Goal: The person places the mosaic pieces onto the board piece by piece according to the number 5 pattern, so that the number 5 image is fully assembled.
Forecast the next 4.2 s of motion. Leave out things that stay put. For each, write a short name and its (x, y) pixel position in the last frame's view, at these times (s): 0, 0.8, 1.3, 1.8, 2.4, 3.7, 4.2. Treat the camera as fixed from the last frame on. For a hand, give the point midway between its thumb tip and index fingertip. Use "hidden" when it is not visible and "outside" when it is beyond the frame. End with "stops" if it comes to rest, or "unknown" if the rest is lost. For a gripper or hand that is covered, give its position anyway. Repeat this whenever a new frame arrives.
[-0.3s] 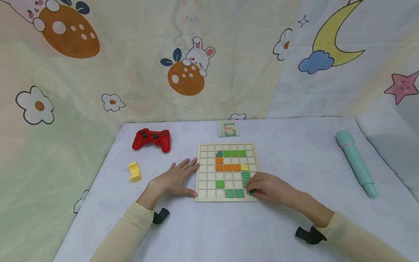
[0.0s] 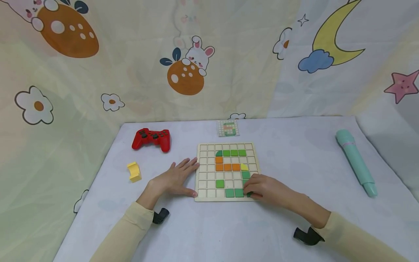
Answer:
dark green quarter-circle mosaic piece: (305, 199) (305, 199) (305, 199) (305, 199) (304, 199) (238, 188) (222, 193)
right hand: (249, 197) (248, 197) (248, 197) (280, 182) (307, 203) (241, 190) (223, 195)

